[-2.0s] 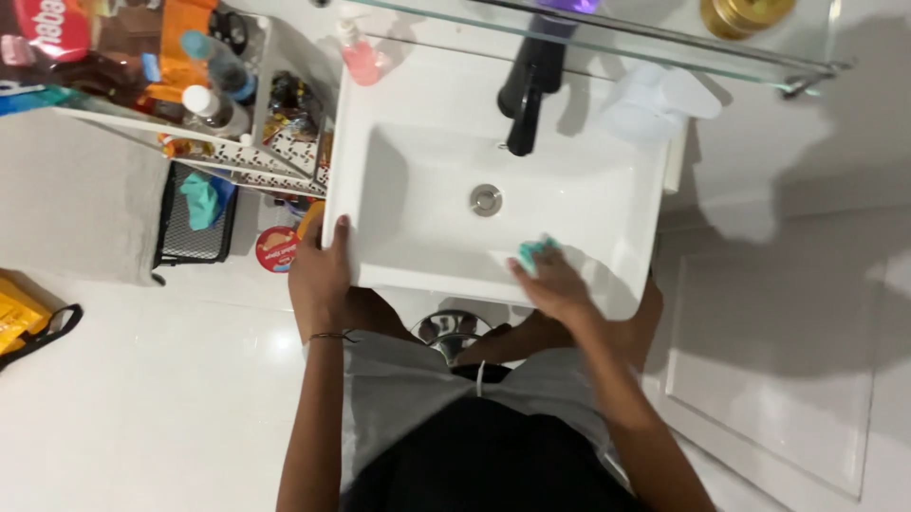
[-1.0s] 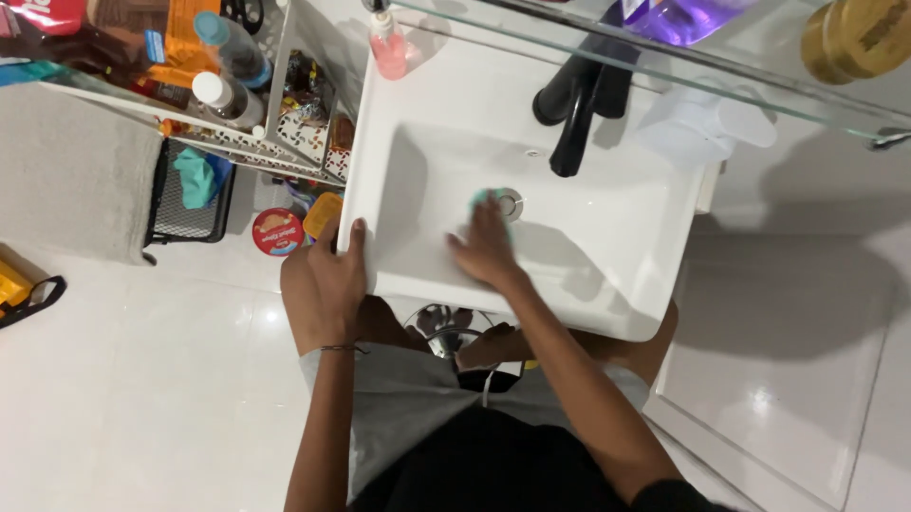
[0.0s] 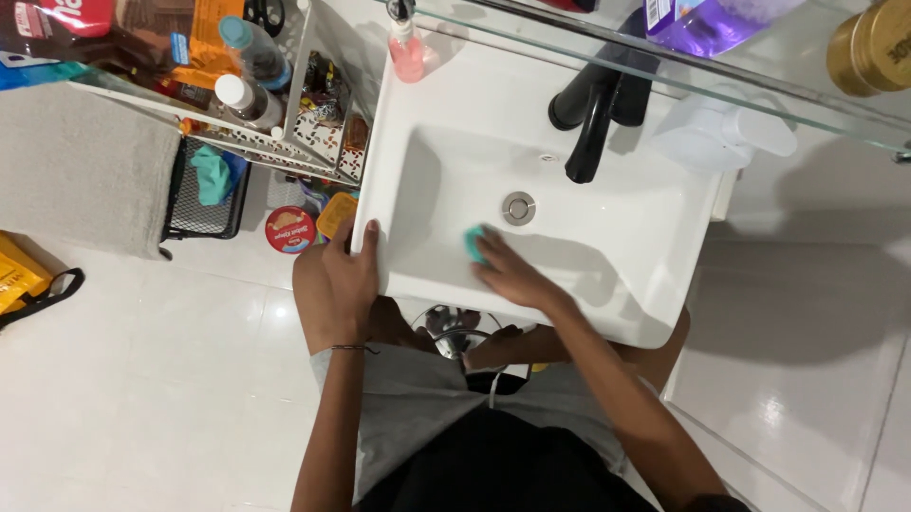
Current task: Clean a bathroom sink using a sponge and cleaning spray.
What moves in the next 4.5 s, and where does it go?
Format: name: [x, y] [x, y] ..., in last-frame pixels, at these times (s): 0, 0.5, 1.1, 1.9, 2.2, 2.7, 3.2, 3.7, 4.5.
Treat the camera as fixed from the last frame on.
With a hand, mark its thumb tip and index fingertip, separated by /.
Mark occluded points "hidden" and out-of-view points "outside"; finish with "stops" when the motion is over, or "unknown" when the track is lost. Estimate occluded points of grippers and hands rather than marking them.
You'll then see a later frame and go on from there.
teal cleaning cloth: [477, 243] [428, 239] [555, 258] [635, 275] [669, 232] [665, 213] [542, 227] [432, 173] [362, 253]
left hand: [373, 223]/[357, 216] [377, 223]/[364, 216] [371, 220]/[358, 217] [371, 223]/[361, 221] [365, 226]/[354, 225] [372, 224]/[359, 223] [375, 224]/[362, 225] [378, 223]/[368, 221] [348, 243]/[354, 229]
right hand: [477, 267]/[478, 234] [418, 260]/[441, 230] [542, 281]/[552, 256] [636, 299]/[639, 268] [662, 257]/[687, 230] [655, 238]/[680, 209] [552, 224]/[554, 224] [419, 187]/[433, 171] [389, 271]/[368, 261]

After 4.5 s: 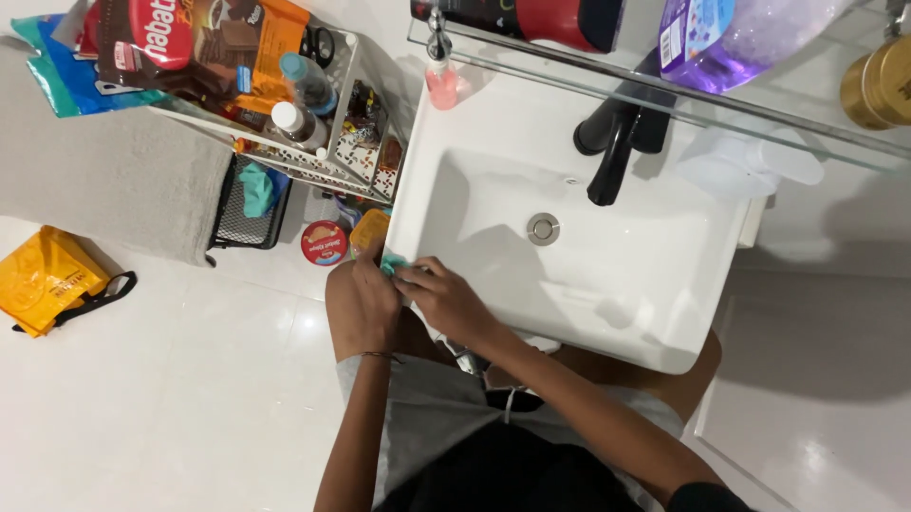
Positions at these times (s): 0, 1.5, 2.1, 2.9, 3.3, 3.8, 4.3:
teal cleaning cloth: [393, 266] [466, 198] [403, 258] [566, 225] [500, 284] [593, 306] [589, 289]
left hand: [380, 256]/[385, 243] [363, 246]/[393, 240] [363, 244]/[392, 238] [376, 263]/[380, 255] [379, 258]/[376, 256] [461, 308]/[440, 277] [419, 296]/[386, 260]
right hand: [418, 285]/[398, 274] [470, 212]/[467, 193] [424, 276]/[409, 263] [563, 239]/[562, 229] [505, 297]/[503, 287] [567, 308]/[581, 309] [564, 303]/[572, 284]

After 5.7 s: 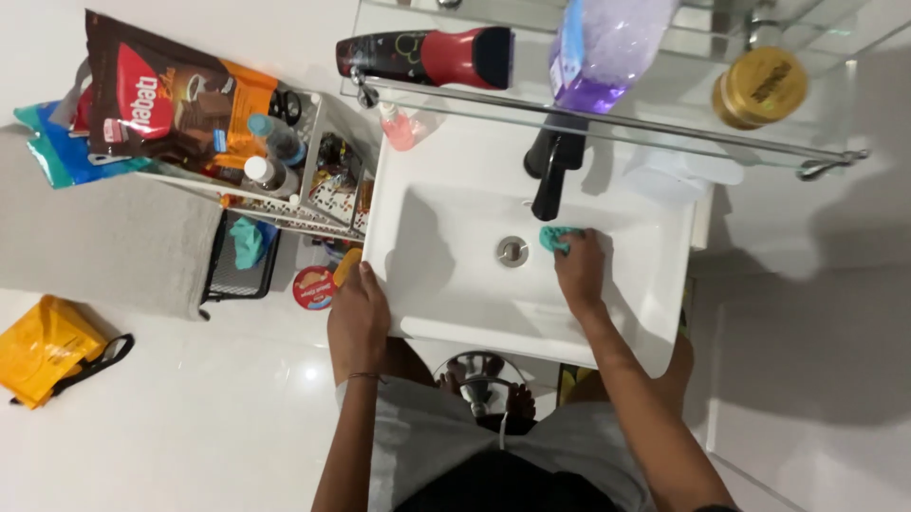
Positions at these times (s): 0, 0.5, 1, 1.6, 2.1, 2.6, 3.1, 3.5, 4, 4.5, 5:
teal cleaning cloth: [557, 239] [540, 238] [447, 263] [480, 294] [652, 293] [619, 333] [577, 303] [482, 301] [409, 291] [417, 209] [466, 151]
left hand: [362, 265]/[367, 271] [363, 260]/[370, 274] [363, 261]/[370, 275] [360, 264]/[369, 274] [354, 274]/[366, 278] [349, 271]/[359, 275] [351, 270]/[364, 281] [339, 275]/[354, 265] [346, 274]/[360, 279] [351, 270]/[359, 272] [353, 267]/[357, 266]
right hand: [550, 254]/[550, 242] [540, 253]/[538, 243] [462, 275]/[456, 266] [494, 307]/[493, 296] [657, 309]/[657, 297] [625, 351]/[625, 334] [592, 311]/[587, 315] [494, 311]/[489, 300] [419, 294]/[416, 281] [426, 226]/[427, 213] [471, 179]/[464, 158]

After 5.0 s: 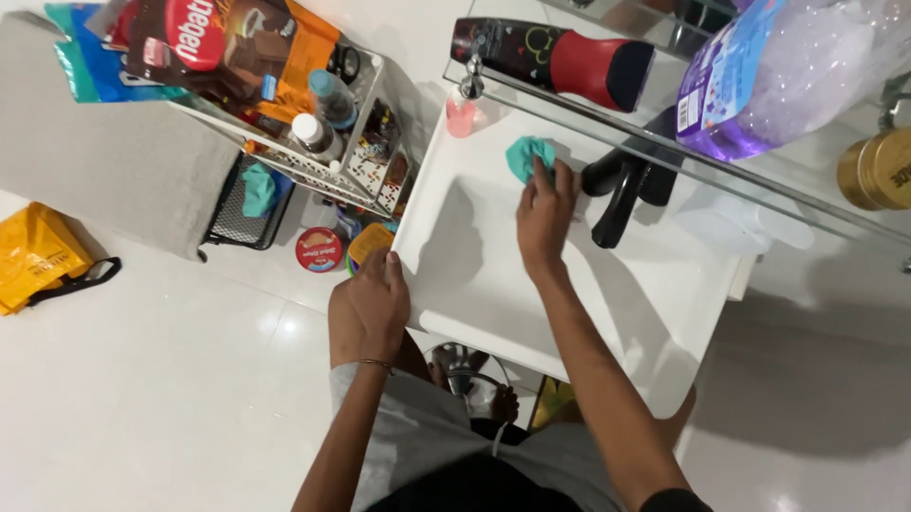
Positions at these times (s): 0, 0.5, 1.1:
teal cleaning cloth: [530, 156] [399, 213] [432, 313]
left hand: [392, 253]/[392, 252] [375, 259]/[377, 242] [370, 266]/[371, 240]
right hand: [527, 186]/[526, 163] [423, 235]/[410, 220] [446, 333]/[436, 321]

